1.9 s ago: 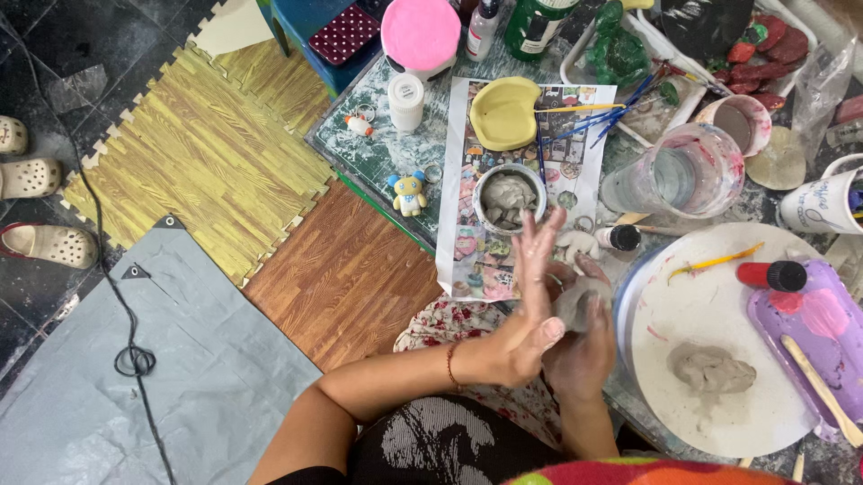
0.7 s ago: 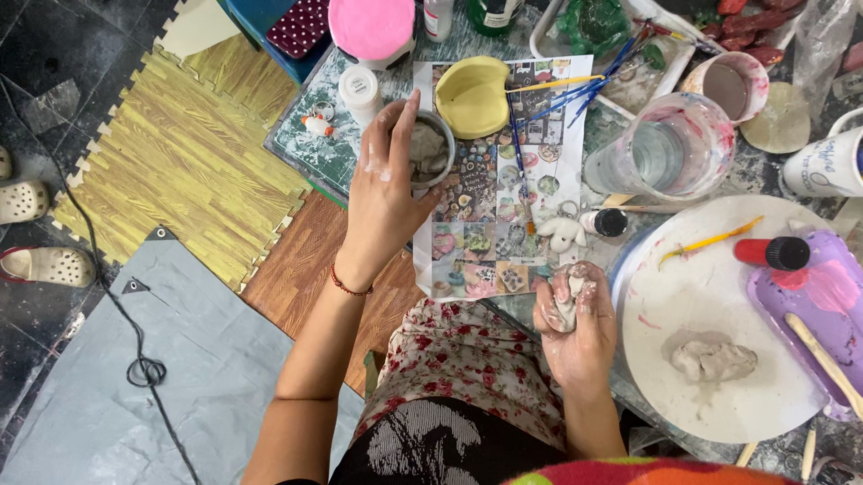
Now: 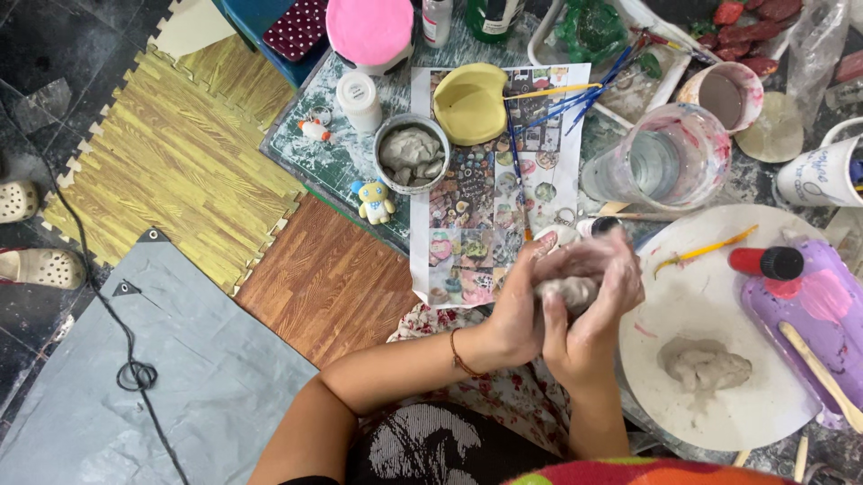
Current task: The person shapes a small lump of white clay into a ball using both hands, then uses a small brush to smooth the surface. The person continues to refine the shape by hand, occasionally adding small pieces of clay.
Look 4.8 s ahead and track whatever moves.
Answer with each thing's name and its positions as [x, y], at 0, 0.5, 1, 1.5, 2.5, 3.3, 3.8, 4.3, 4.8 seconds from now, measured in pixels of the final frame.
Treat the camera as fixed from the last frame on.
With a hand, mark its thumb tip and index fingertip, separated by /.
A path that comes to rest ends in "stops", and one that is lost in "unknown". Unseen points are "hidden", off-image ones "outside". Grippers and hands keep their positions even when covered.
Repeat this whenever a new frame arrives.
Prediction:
small pale clay ball: [566, 292] [563, 280] [587, 320] [601, 267] [739, 359] [752, 397] [656, 339] [650, 335] [645, 331]
left hand: [540, 240]/[600, 251] [544, 234]/[563, 273] [528, 233]/[601, 270] [594, 227]/[647, 212] [720, 319]/[762, 276] [764, 372]/[733, 390] [682, 317]/[708, 304] [662, 278]/[631, 330] [663, 319]/[692, 306]
right hand: [551, 289]/[617, 245] [550, 304]/[579, 246] [583, 333]/[567, 298] [586, 335]/[600, 260] [711, 391]/[764, 336] [763, 396]/[738, 415] outside [859, 439]/[818, 436] [708, 366]/[724, 352]

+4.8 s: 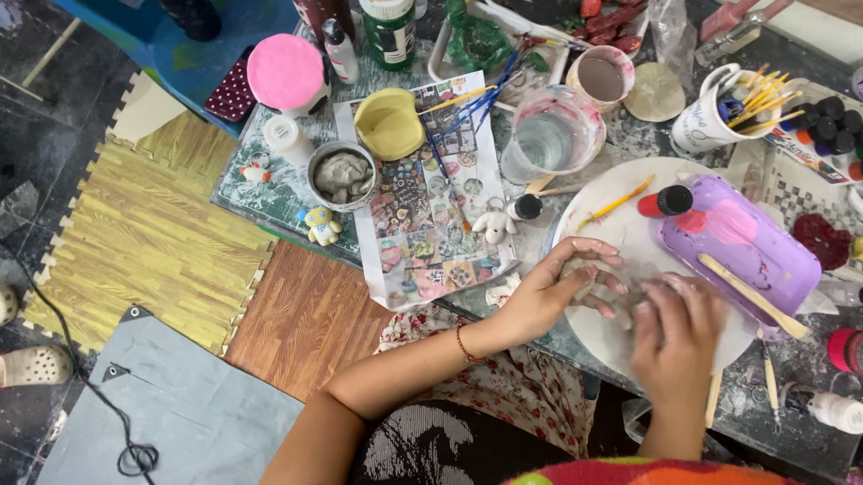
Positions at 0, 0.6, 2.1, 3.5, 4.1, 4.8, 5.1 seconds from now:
small pale clay ball: [577, 286] [571, 297] [580, 310] [619, 315] [652, 328] [632, 325] [640, 313]
rough grey clay lump: [650, 303] [718, 341] [701, 327] stops
left hand: [588, 271]/[609, 253] [584, 263]/[561, 315] [602, 232]/[651, 196] [635, 236]/[709, 198] [650, 284]/[719, 238] [658, 280]/[698, 269] [654, 276]/[696, 265]
right hand: [641, 303]/[647, 286] [782, 338]/[747, 317] [563, 352]/[653, 255] [644, 384]/[735, 305] [705, 382]/[794, 294] [665, 385]/[707, 287] [645, 333]/[711, 243]

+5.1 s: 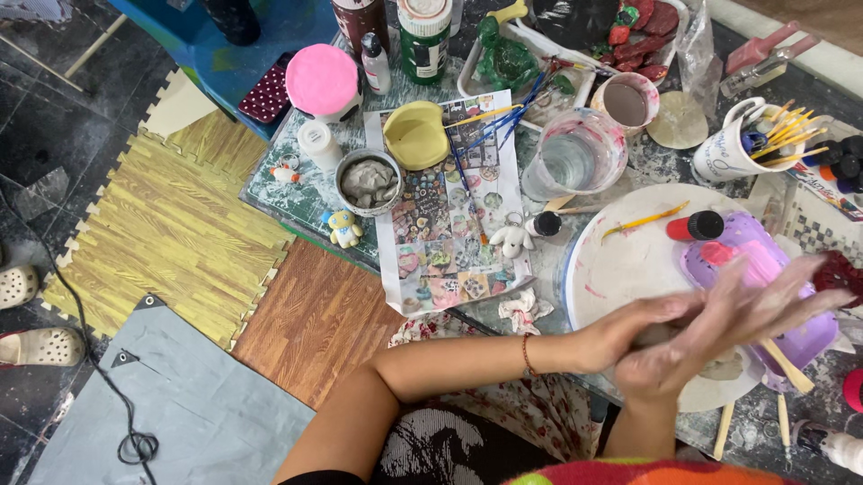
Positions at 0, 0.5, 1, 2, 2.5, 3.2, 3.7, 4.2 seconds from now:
small pale clay ball: [653, 337] [652, 342] [648, 349] [627, 347] [659, 350] [675, 372] [703, 356] [714, 347]
left hand: [667, 302]/[709, 294] [640, 317]/[717, 257] [636, 334]/[718, 263] [652, 274]/[723, 276] [696, 311]/[740, 297] [699, 246]/[812, 215] [720, 310]/[810, 242] [695, 290]/[784, 246]
right hand: [658, 356]/[730, 272] [782, 363]/[807, 304] [718, 376]/[809, 323] [595, 366]/[637, 329] [671, 396]/[741, 332] [571, 432]/[626, 370] [650, 362]/[791, 317] [638, 368]/[740, 294]

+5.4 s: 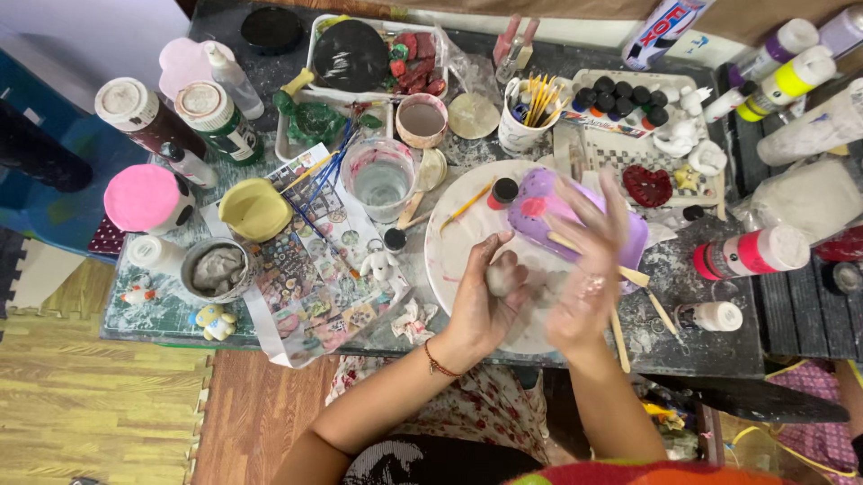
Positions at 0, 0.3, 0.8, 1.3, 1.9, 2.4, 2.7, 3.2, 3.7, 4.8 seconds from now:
small pale clay ball: [502, 279] [510, 289] [554, 323] [557, 332] [536, 329] [529, 336] [528, 332] stops
left hand: [487, 241]/[506, 232] [488, 244]/[526, 251] [537, 322]/[556, 278] [531, 332]/[554, 293] [524, 336]/[546, 304] [518, 343]/[544, 297] [520, 344]/[542, 296] [514, 330]/[529, 276] [509, 327]/[536, 281] [513, 336]/[535, 276]
right hand: [581, 287]/[541, 221] [525, 318]/[542, 278] [524, 342]/[547, 299] [520, 344]/[548, 309] [508, 344]/[539, 304] [501, 350]/[529, 309] [507, 343]/[530, 310] [503, 339]/[522, 301] [497, 346]/[518, 305] [497, 347]/[522, 305]

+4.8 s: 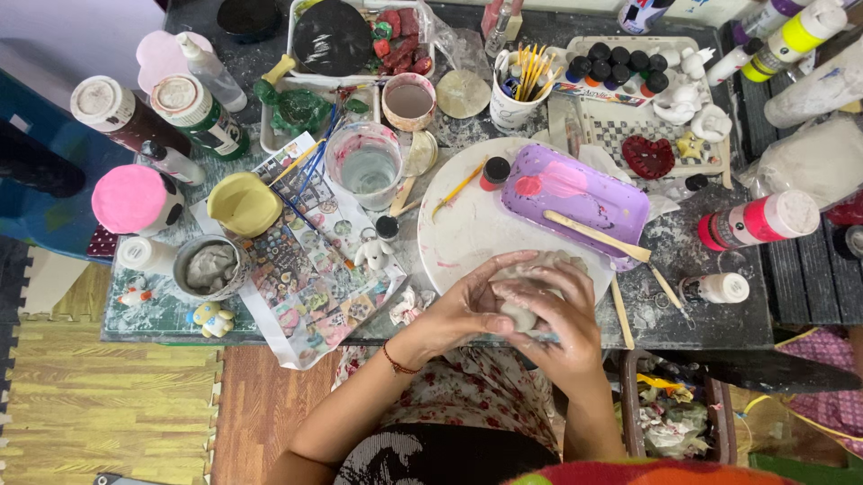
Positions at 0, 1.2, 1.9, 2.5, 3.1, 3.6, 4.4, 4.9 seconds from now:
small pale clay ball: [518, 314] [498, 293] [456, 283] [437, 303] [430, 305] [423, 296] [448, 285] [479, 285]
left hand: [508, 322]/[531, 258] [492, 241]/[542, 232] [397, 247]/[461, 183] [402, 251]/[451, 183] [402, 243]/[445, 180] [403, 248]/[445, 182] [391, 231]/[451, 178] [467, 282]/[495, 257]
right hand: [493, 333]/[515, 290] [494, 338]/[527, 255] [412, 331]/[433, 195] [452, 351]/[473, 231] [448, 337]/[475, 239] [444, 317]/[473, 222] [436, 302]/[453, 258] [476, 311]/[492, 258]

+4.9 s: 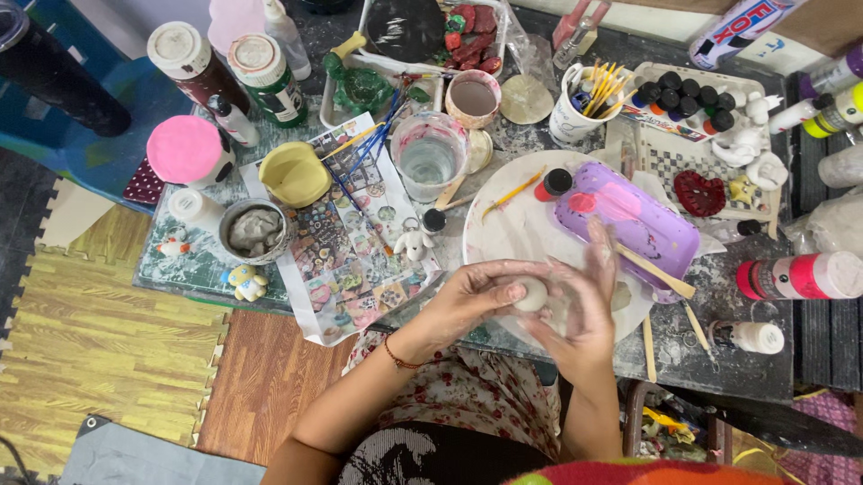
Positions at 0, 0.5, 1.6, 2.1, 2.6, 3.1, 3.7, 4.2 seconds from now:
small pale clay ball: [529, 294] [534, 285] [535, 277] [538, 279] [528, 291] [516, 312] [524, 289] [524, 297]
left hand: [518, 289]/[545, 269] [524, 280]/[548, 264] [525, 272]/[546, 258] [527, 274]/[550, 259] [513, 264]/[561, 262] [516, 283]/[546, 244] [526, 302]/[533, 261] [523, 305]/[538, 271]
right hand: [525, 320]/[547, 269] [608, 315]/[606, 309] [588, 301]/[607, 291] [589, 312]/[626, 287] [579, 319]/[629, 272] [504, 326]/[528, 291] [509, 293]/[532, 268] [506, 294]/[534, 271]

